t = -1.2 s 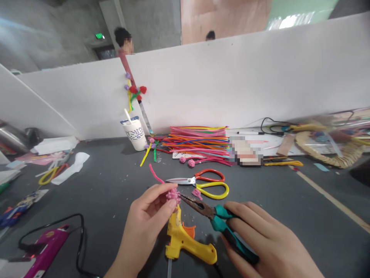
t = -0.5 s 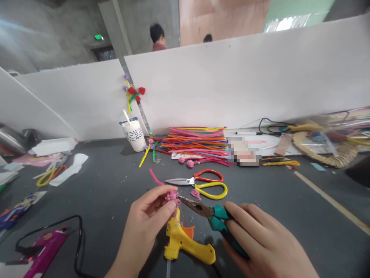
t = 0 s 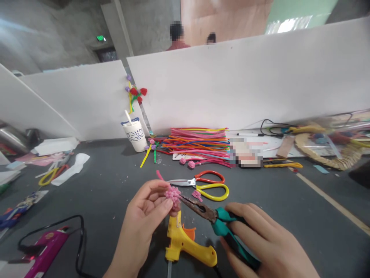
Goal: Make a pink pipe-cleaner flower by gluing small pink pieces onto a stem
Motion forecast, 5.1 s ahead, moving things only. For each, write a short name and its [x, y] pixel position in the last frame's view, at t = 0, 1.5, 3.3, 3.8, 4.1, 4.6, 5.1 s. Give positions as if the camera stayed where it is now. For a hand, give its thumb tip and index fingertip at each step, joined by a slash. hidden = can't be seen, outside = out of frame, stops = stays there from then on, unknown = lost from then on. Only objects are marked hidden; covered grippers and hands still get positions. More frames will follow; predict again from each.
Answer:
pink pipe-cleaner flower: [173, 195] [177, 197] [171, 196] [172, 196] [172, 196] [173, 197] [174, 203]
left hand: [172, 197]/[171, 186] [170, 195]/[175, 187] [174, 198]/[175, 188] [175, 198]/[175, 188] [175, 199]/[177, 189] [176, 200]/[178, 190] [174, 201]/[176, 192]

